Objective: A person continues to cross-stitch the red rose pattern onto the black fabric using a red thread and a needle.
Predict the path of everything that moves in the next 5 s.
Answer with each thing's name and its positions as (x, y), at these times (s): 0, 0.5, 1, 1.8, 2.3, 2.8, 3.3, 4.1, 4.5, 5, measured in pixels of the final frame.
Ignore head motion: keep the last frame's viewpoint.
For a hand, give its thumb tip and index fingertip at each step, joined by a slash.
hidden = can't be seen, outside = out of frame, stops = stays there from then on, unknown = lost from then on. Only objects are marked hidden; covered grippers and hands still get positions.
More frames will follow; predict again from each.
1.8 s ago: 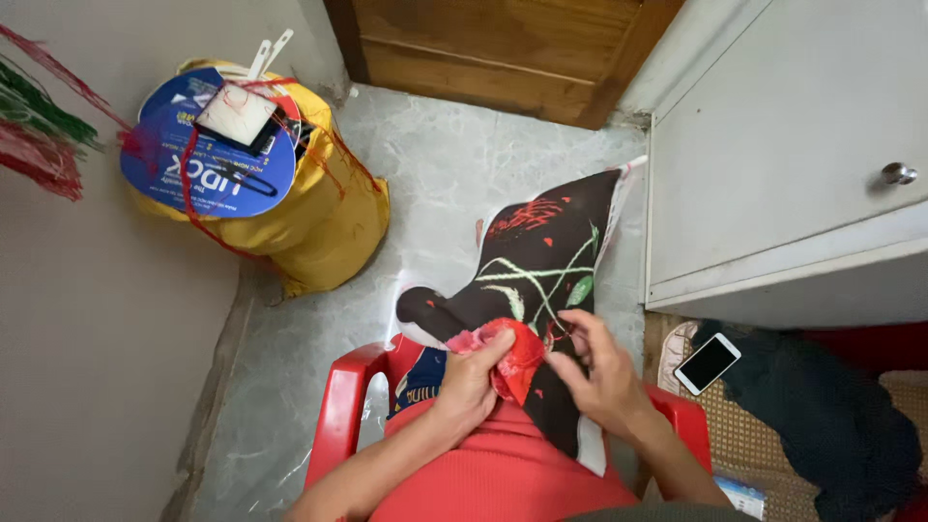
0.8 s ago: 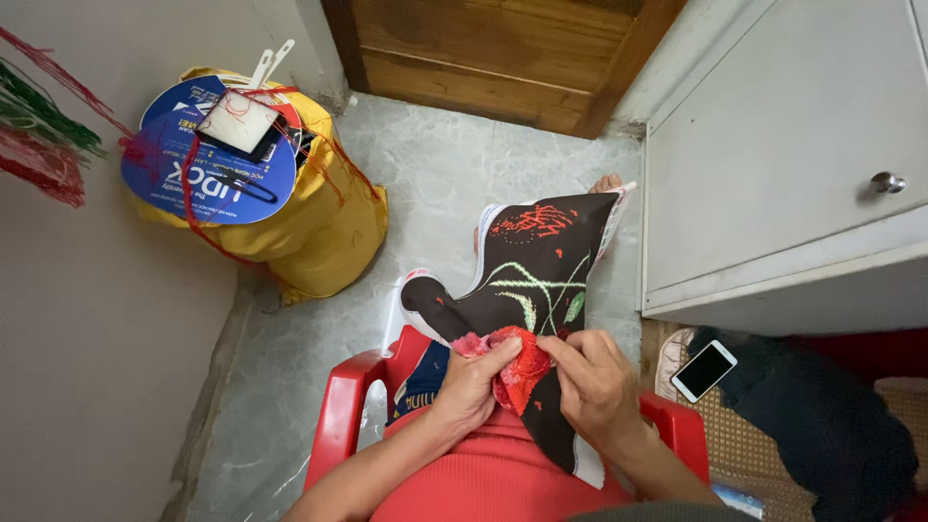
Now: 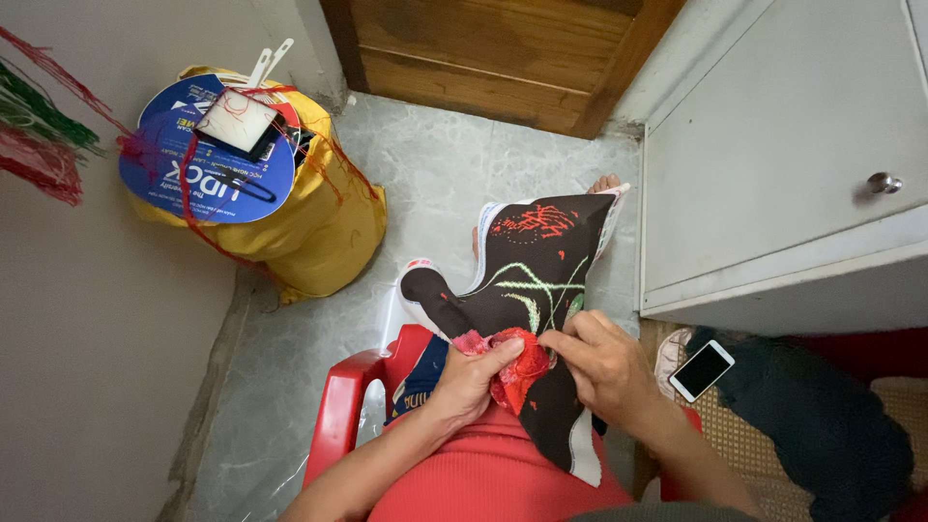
black cross-stitch fabric with red rose: (525, 302) (525, 300) (526, 299) (528, 299) (527, 299) (527, 300) (527, 300) (530, 298) (521, 300) (502, 301)
left hand: (521, 342)/(514, 320) (532, 341)/(521, 320) (519, 340)/(518, 319) (521, 341)/(515, 318) (520, 342)/(512, 314) (520, 342)/(514, 315) (518, 339)/(514, 330) (526, 346)/(523, 331) (539, 331)/(518, 333) (528, 334)/(509, 339)
right hand: (565, 342)/(542, 337) (554, 345)/(541, 343) (558, 347)/(539, 338) (559, 353)/(542, 343) (559, 354)/(542, 341) (561, 355)/(543, 342) (552, 354)/(540, 347) (543, 351)/(547, 348) (551, 341)/(544, 336) (530, 335)/(528, 334)

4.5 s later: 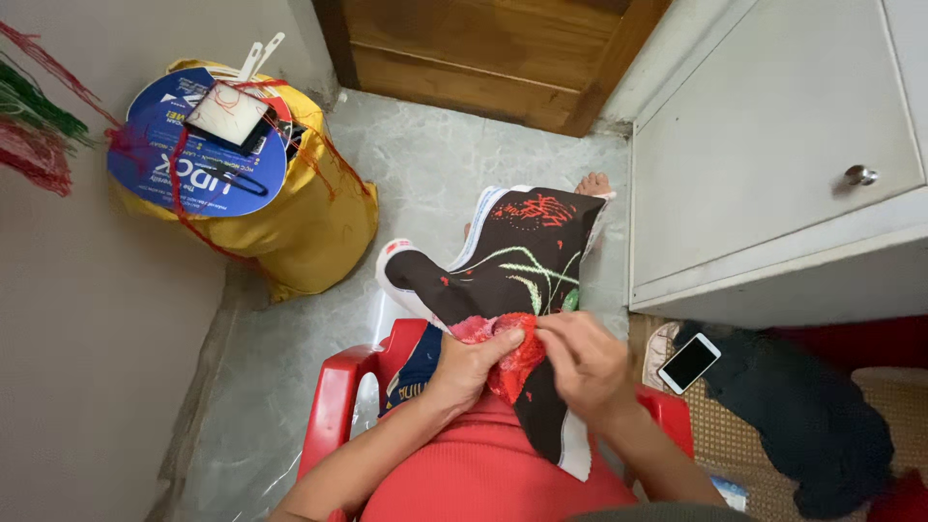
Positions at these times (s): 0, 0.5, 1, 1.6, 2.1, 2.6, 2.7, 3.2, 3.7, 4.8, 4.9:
black cross-stitch fabric with red rose: (513, 287) (494, 288) (499, 288) (505, 296) (505, 298) (498, 283) (496, 281) (494, 282) (494, 282) (479, 280) (475, 279)
needle with red thread: (534, 326) (513, 325) (512, 326) (670, 233) (761, 223) (506, 308) (505, 300) (510, 308) (501, 304) stops
left hand: (531, 317)/(510, 320) (521, 320)/(502, 326) (520, 317)/(501, 324) (490, 309)/(491, 293) (508, 307)/(491, 310) (496, 297)/(486, 295) (493, 297)/(484, 292) (484, 309)/(484, 284) (485, 309)/(483, 284) (482, 300)/(465, 287) (487, 305)/(465, 301)
right hand: (543, 329)/(535, 324) (522, 323)/(520, 322) (519, 321)/(516, 325) (771, 213)/(792, 184) (900, 224)/(867, 220) (511, 308)/(503, 301) (511, 297)/(504, 295) (527, 310)/(512, 304) (532, 311)/(506, 300) (511, 303)/(503, 302) (510, 301)/(503, 302)

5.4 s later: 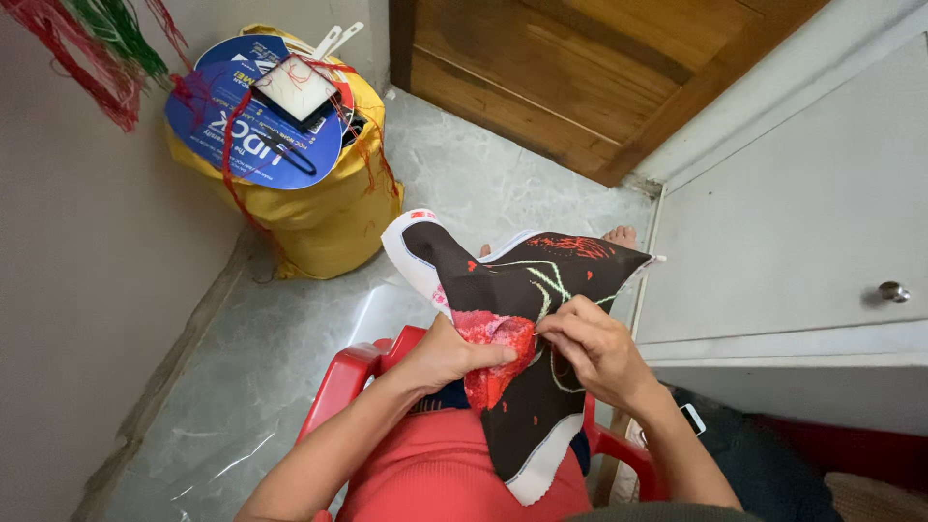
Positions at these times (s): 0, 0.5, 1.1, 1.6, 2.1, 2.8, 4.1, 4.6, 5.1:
black cross-stitch fabric with red rose: (519, 310) (520, 309) (517, 311) (520, 309) (524, 307) (525, 303) (544, 306) stops
needle with red thread: (535, 331) (538, 334) (541, 330) (538, 327) (537, 325) (539, 321) (541, 352) stops
left hand: (525, 350)/(510, 324) (532, 323)/(517, 307) (527, 326)/(507, 294) (519, 335)/(507, 308) (527, 330)/(514, 311) (525, 325)/(512, 316) (522, 340)/(518, 342) stops
right hand: (549, 330)/(535, 330) (552, 335)/(539, 332) (554, 329)/(541, 330) (549, 326)/(537, 326) (546, 322)/(539, 327) (545, 323)/(542, 326) (548, 356)/(541, 353) stops

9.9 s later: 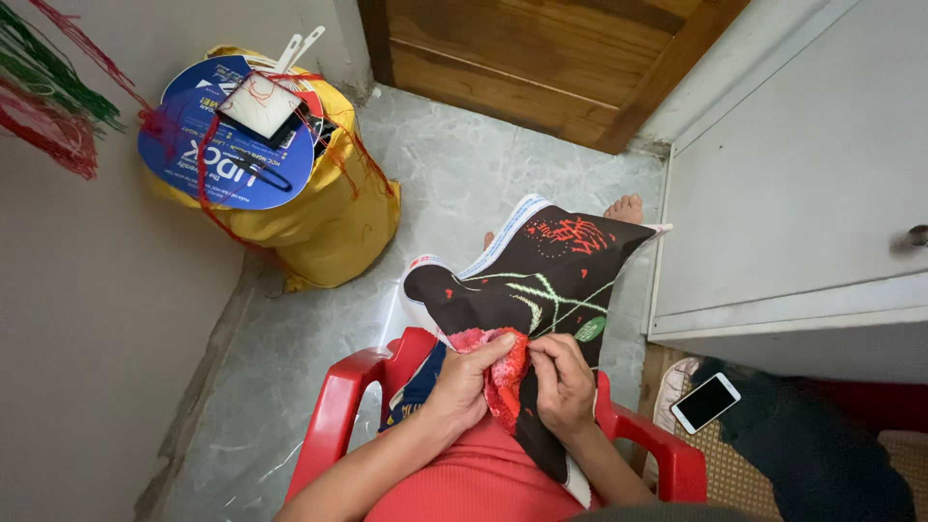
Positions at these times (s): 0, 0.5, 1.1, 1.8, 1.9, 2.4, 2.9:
left hand: (513, 339)/(508, 335) (515, 342)/(508, 333) (513, 335)/(510, 341) (511, 336)/(507, 343) (512, 336)/(508, 343) (513, 340)/(508, 344) (519, 337)/(507, 314)
right hand: (537, 352)/(531, 345) (539, 353)/(532, 349) (532, 356)/(529, 351) (533, 360)/(529, 355) (533, 359)/(528, 354) (535, 357)/(528, 353) (554, 360)/(541, 347)

